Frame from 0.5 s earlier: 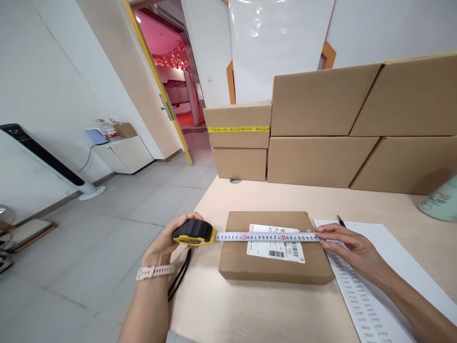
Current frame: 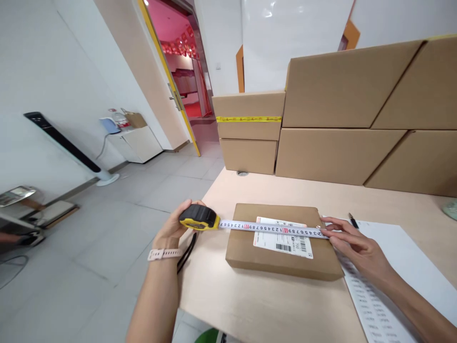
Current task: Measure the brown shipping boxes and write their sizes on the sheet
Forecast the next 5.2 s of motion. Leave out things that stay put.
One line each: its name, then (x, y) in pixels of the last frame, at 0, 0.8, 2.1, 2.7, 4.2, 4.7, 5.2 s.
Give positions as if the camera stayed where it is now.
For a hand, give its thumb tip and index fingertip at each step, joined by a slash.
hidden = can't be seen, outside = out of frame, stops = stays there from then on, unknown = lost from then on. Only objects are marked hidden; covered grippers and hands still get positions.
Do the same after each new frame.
yellow and black tape measure: (200, 218) (209, 220) (209, 220) (209, 220) (309, 291) (298, 279) outside
right hand: (330, 238)/(320, 234) (330, 242)/(324, 239) (330, 242)/(324, 238) (330, 242)/(324, 238) (305, 209)/(295, 203) (281, 206)/(281, 210) (281, 208)/(284, 211)

